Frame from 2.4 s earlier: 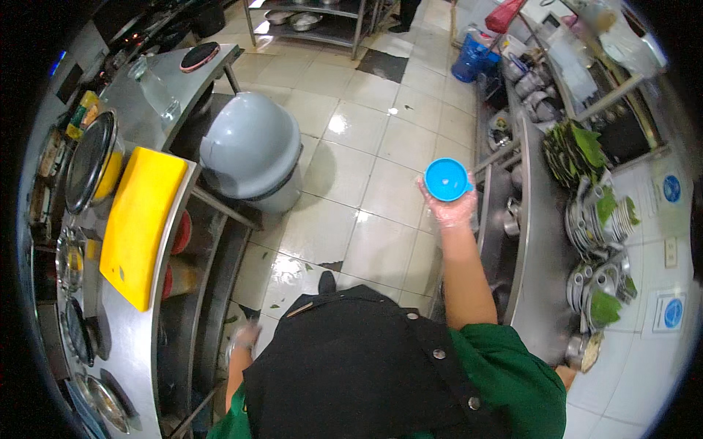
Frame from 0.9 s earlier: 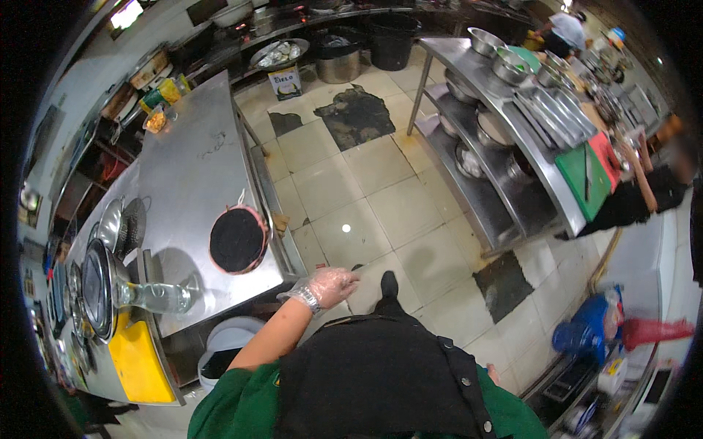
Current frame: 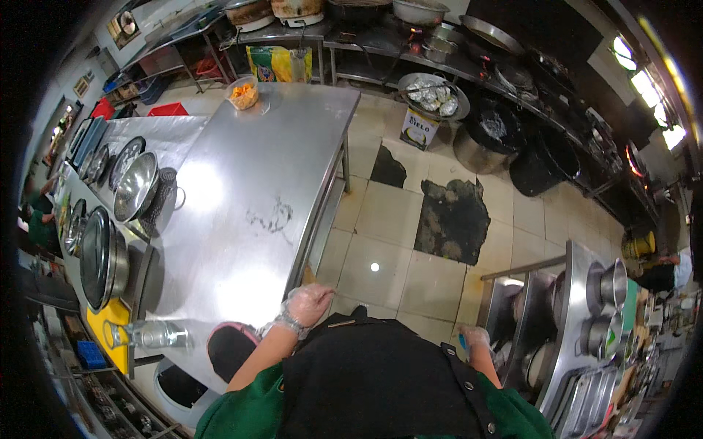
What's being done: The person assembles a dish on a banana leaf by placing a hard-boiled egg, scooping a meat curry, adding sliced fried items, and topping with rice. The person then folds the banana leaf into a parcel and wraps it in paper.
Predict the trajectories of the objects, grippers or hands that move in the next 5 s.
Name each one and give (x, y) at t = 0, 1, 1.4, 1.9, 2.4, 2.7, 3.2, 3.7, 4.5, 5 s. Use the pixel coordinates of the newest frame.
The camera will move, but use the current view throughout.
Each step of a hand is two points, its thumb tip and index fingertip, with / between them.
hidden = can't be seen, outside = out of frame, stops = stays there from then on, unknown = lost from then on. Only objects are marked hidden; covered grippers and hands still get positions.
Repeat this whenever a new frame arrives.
blue and green rice mold cup: (462, 341) (411, 89) (391, 73) (358, 62) (321, 48) (280, 43) (261, 9) outside outside (249, 5)
steel rice cooker lid with black handle: hidden outside outside outside outside outside outside outside outside (180, 10)
left hand: (330, 296)/(330, 292) (314, 117)/(313, 119) (333, 59)/(331, 58) (316, 51)/(316, 57) (274, 41)/(278, 43) (257, 45)/(260, 44) (227, 32)/(230, 33) (237, 3)/(236, 3) outside (176, 6)/(175, 8)
right hand: (457, 330)/(469, 329) (403, 93)/(410, 89) (384, 76)/(389, 73) (357, 66)/(357, 64) (321, 51)/(317, 50) (276, 37)/(274, 44) (262, 5)/(259, 8) outside outside (244, 8)/(252, 6)

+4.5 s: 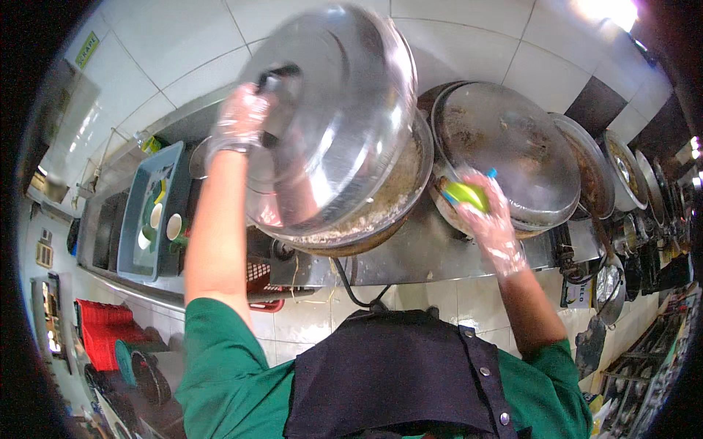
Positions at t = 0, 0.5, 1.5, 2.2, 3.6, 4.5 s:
blue and green rice mold cup: (466, 195) (329, 152) (316, 153) (343, 203) (359, 206) (420, 172)
steel rice cooker lid with black handle: (321, 119) (98, 282) outside outside (181, 418) (273, 131)
scoop of white rice: hidden hidden hidden hidden (378, 211) (416, 156)
left hand: (268, 99)/(258, 100) (78, 286)/(79, 280) outside outside outside (221, 113)/(222, 99)
right hand: (455, 208)/(463, 182) (324, 172)/(333, 147) (309, 175)/(324, 163) (338, 215)/(350, 207) (357, 201)/(357, 205) (442, 140)/(419, 137)

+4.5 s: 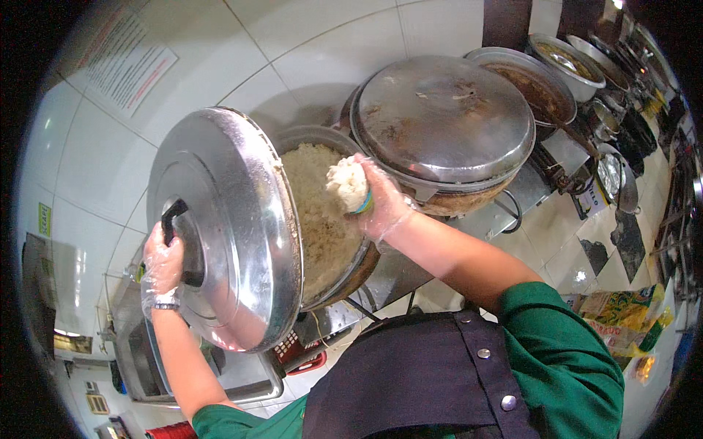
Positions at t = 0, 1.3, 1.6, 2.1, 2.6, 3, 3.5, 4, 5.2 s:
blue and green rice mold cup: (359, 195) (333, 243) (319, 222) (332, 254) (334, 214) (339, 199) (431, 214) (610, 296) (668, 347)
steel rice cooker lid with black handle: (223, 228) (200, 312) (201, 311) (205, 312) (205, 303) (233, 264) (256, 241) (272, 219) hidden
scoop of white rice: (347, 183) hidden (326, 233) (349, 251) (317, 219) (334, 209) (410, 211) (602, 291) (669, 344)
left hand: (174, 237)/(169, 225) (159, 331)/(158, 328) (161, 334)/(159, 329) (165, 334)/(162, 328) (163, 316)/(160, 310) (189, 256)/(188, 248) (217, 229)/(215, 218) (248, 206)/(243, 196) (638, 222)/(635, 223)
right hand: (361, 155)/(341, 164) (341, 253)/(334, 251) (314, 225)/(317, 225) (332, 254)/(330, 254) (330, 171)/(303, 196) (325, 193)/(330, 189) (461, 175)/(404, 180) (628, 293)/(608, 270) unknown

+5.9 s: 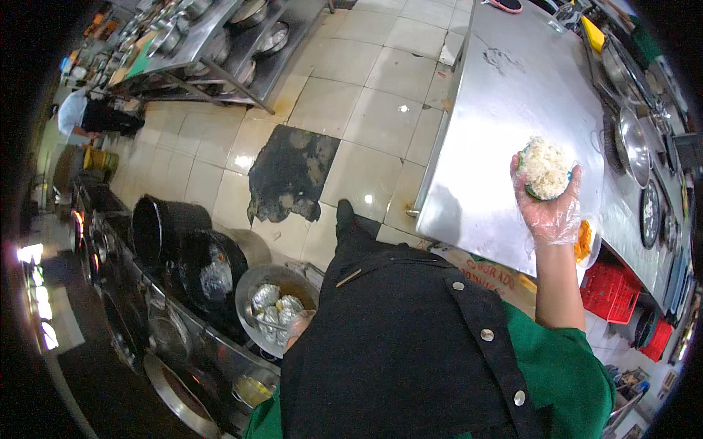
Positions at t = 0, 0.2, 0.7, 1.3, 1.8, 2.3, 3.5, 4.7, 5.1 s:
blue and green rice mold cup: (547, 179) (523, 132) (497, 90) outside outside outside outside (622, 39) hidden
scoop of white rice: (544, 167) (519, 119) (492, 76) outside outside outside outside (626, 35) hidden
left hand: (316, 319)/(315, 317) (288, 283)/(288, 284) (244, 98)/(246, 96) (260, 89)/(259, 93) (297, 5)/(296, 8) outside outside (592, 20)/(590, 22) (597, 23)/(594, 23)
right hand: (575, 164)/(538, 143) (559, 127)/(517, 102) (535, 93)/(496, 68) outside outside outside outside (627, 47)/(625, 45) unknown

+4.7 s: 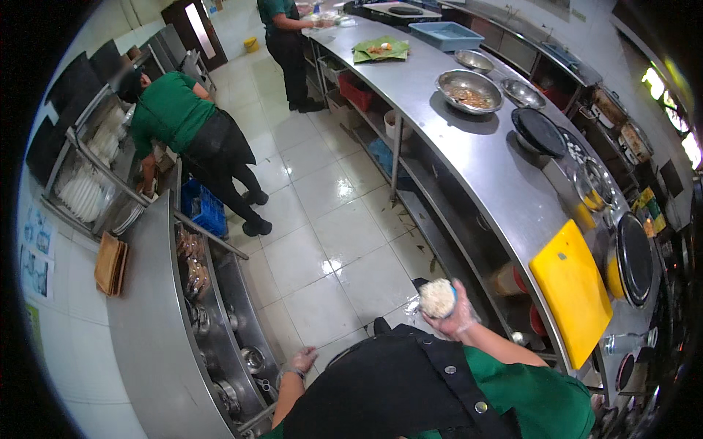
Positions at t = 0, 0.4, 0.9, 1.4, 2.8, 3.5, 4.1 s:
blue and green rice mold cup: (445, 299) (342, 177) (383, 85) (391, 40) (411, 54) (408, 42) (425, 66)
scoop of white rice: (437, 299) (332, 173) (374, 79) (384, 38) stops
left hand: (314, 353)/(313, 349) (288, 337)/(288, 340) (278, 170)/(279, 170) (284, 143)/(285, 144) (359, 58)/(368, 53) (365, 64)/(371, 60) (359, 75)/(373, 72)
right hand: (457, 279)/(431, 284) (355, 162)/(328, 174) (403, 78)/(385, 82) (397, 37)/(399, 40) (409, 58)/(419, 57) (405, 48)/(416, 45) (432, 65)/(442, 64)

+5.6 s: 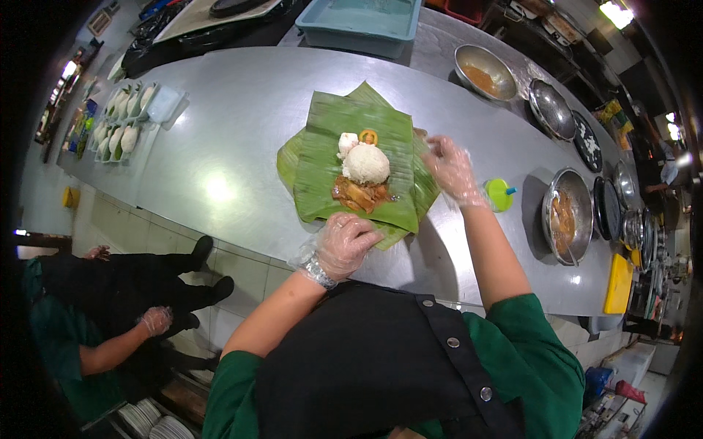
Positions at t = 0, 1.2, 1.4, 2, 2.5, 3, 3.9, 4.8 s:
banana leaf wrap with filling: (358, 165) (357, 169) (359, 168) (355, 171) (362, 174) (360, 171) (339, 166) (355, 178)
left hand: (367, 245)/(380, 238) (337, 173)/(344, 164) (352, 156)/(354, 146) (362, 156)/(377, 122) (366, 159)/(363, 154) (357, 177)/(367, 160) (349, 210)/(349, 203) (348, 166)/(344, 144)
right hand: (428, 156)/(431, 142) (374, 142)/(368, 128) (366, 155)/(365, 148) (370, 184)/(384, 150) (375, 186)/(379, 150) (376, 194)/(384, 178) (363, 200)/(374, 166) (363, 203)/(369, 166)

